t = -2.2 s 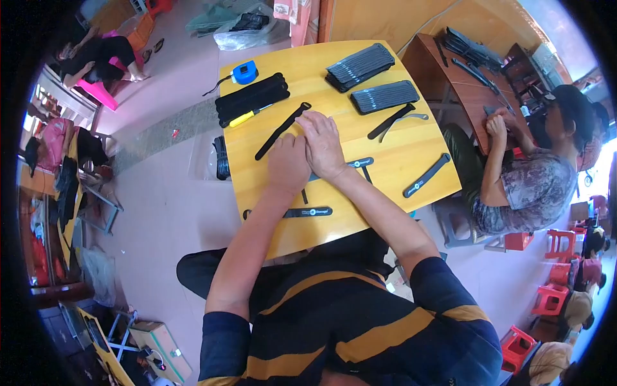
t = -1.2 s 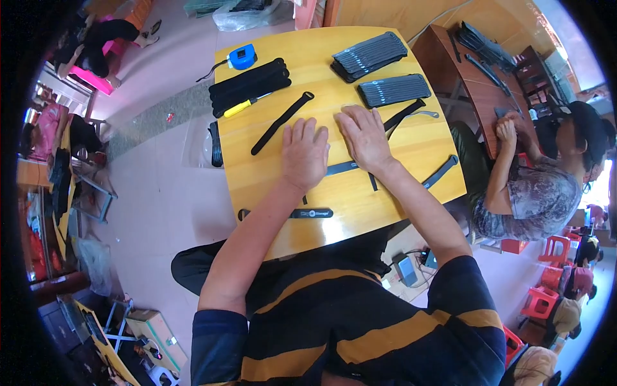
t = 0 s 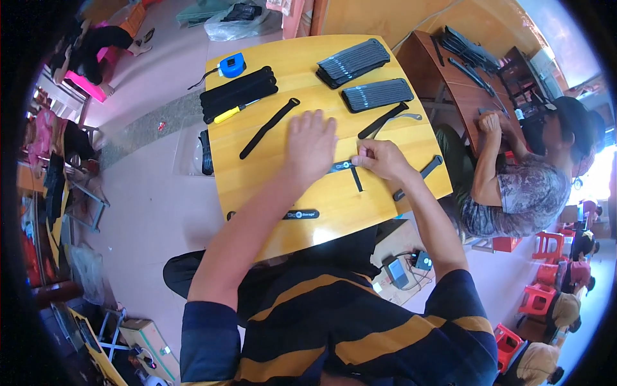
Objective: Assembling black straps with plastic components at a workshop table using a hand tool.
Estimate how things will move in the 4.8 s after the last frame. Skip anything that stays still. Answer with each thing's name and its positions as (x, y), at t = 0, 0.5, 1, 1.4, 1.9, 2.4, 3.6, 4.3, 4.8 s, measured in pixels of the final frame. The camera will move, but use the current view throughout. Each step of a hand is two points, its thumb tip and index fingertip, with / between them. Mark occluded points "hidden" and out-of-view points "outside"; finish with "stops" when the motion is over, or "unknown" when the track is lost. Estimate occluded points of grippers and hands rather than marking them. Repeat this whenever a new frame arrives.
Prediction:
black strap with buckle and logo: (286, 214) (286, 214) (286, 214) (286, 214) (269, 217) (273, 217) (321, 178) (321, 173) (320, 171)
left hand: (333, 140)/(329, 121) (339, 146)/(337, 125) (296, 150)/(287, 128) (267, 167)/(258, 146) (244, 224)/(236, 206) (245, 221)/(240, 214) (274, 195)/(273, 201) (277, 191)/(273, 196) (277, 190)/(273, 196)
right hand: (353, 161)/(366, 160) (354, 164)/(367, 161) (354, 160)/(366, 158) (358, 157)/(368, 155) (312, 217)/(314, 198) (321, 210)/(330, 203) (366, 168)/(363, 166) stops

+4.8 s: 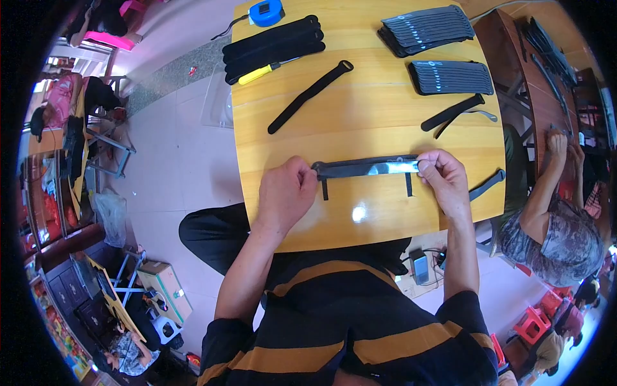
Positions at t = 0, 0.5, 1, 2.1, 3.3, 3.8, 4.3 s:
black strap with buckle and logo: (367, 169) (367, 167) (365, 167) (364, 167) (355, 176) stops
left hand: (311, 172)/(305, 177) (312, 170)/(305, 176) (313, 170)/(304, 175) (311, 169)/(305, 174) (333, 119)/(332, 111) (334, 129)/(335, 123) (335, 132)/(335, 125)
right hand: (421, 162)/(417, 162) (419, 161)/(416, 161) (418, 158)/(415, 160) (417, 156)/(419, 159) (342, 125)/(337, 97) (377, 119)/(371, 92) (369, 118)/(374, 94)

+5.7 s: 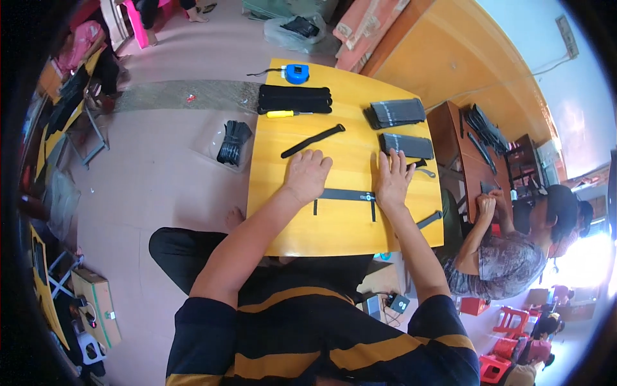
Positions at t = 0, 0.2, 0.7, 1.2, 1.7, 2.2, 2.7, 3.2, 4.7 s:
black strap with buckle and logo: (313, 139) (313, 139) (316, 138) (336, 162) (363, 247) (334, 255) (342, 244) (347, 244) (346, 202)
left hand: (321, 173)/(323, 168) (326, 172)/(323, 167) (306, 147)/(304, 143) (303, 171)/(302, 173) (340, 252)/(339, 248) (319, 249)/(321, 243) (303, 235)/(308, 231) (306, 227)/(304, 228) (300, 205)/(297, 210)
right hand: (382, 172)/(383, 154) (391, 177)/(394, 159) (382, 209)/(389, 193) (367, 212)/(366, 200) (370, 227)/(355, 224) (331, 253)/(328, 259) (341, 245)/(343, 252) (349, 246)/(350, 251) (379, 205)/(375, 204)

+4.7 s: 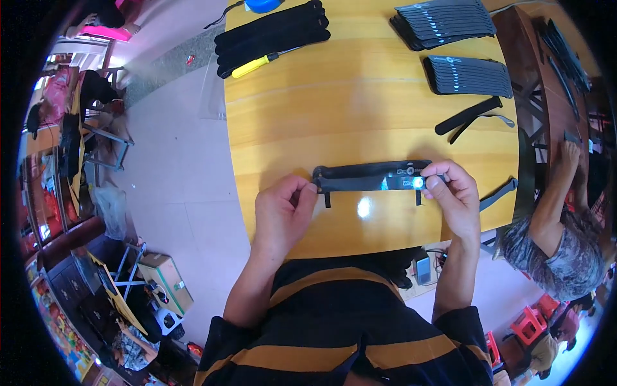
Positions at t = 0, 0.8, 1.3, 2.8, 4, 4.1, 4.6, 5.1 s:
left hand: (310, 186)/(307, 194) (312, 184)/(307, 191) (312, 181)/(306, 190) (312, 176)/(307, 181) (339, 130)/(341, 123) (343, 127)/(344, 117) (335, 132)/(344, 113) (340, 131)/(336, 109)
right hand: (427, 178)/(423, 175) (423, 176)/(419, 172) (422, 173)/(417, 170) (422, 165)/(427, 165) (370, 125)/(376, 102) (348, 122)/(351, 94) (397, 122)/(396, 94) (418, 121)/(420, 100)

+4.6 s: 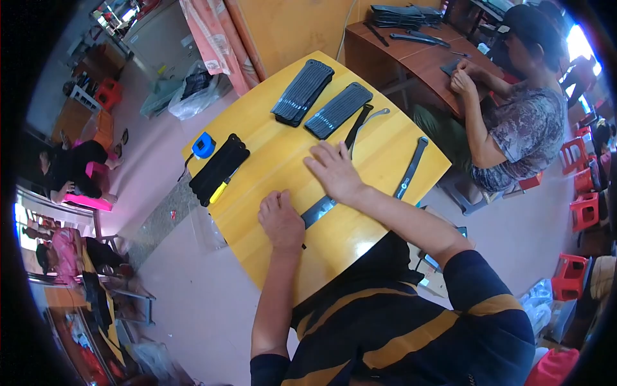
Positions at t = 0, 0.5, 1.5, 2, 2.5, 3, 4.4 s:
black strap with buckle and logo: (363, 123) (363, 123) (363, 123) (363, 123) (363, 123) (363, 123) (339, 223)
left hand: (289, 207)/(286, 191) (290, 204)/(279, 193) (286, 209)/(278, 196) (290, 210)/(277, 194) (330, 245)/(312, 214) (307, 261)/(283, 232) (331, 252)/(314, 233)
right hand: (321, 175)/(308, 160) (331, 164)/(322, 151) (316, 248)/(311, 206) (341, 223)/(344, 179) (341, 236)/(337, 197) (352, 218)/(356, 180) (354, 216)/(357, 214)

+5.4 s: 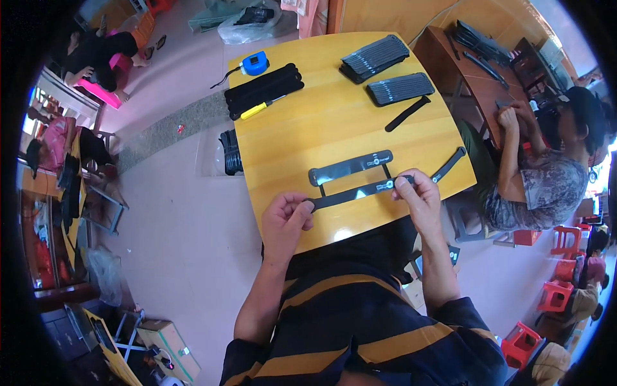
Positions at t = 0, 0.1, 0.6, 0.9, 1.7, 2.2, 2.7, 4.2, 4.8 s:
black strap with buckle and logo: (358, 194) (357, 191) (356, 182) (354, 179) stops
left hand: (306, 204)/(307, 199) (306, 202)/(307, 196) (306, 193)/(308, 198) (306, 189)/(306, 197) stops
right hand: (399, 179)/(396, 183) (397, 176)/(394, 181) (394, 167)/(393, 175) (394, 163)/(392, 172) (390, 163)/(389, 172) (389, 164)/(390, 171) (390, 165)/(391, 171) (389, 163)/(390, 167) (387, 161)/(390, 166)

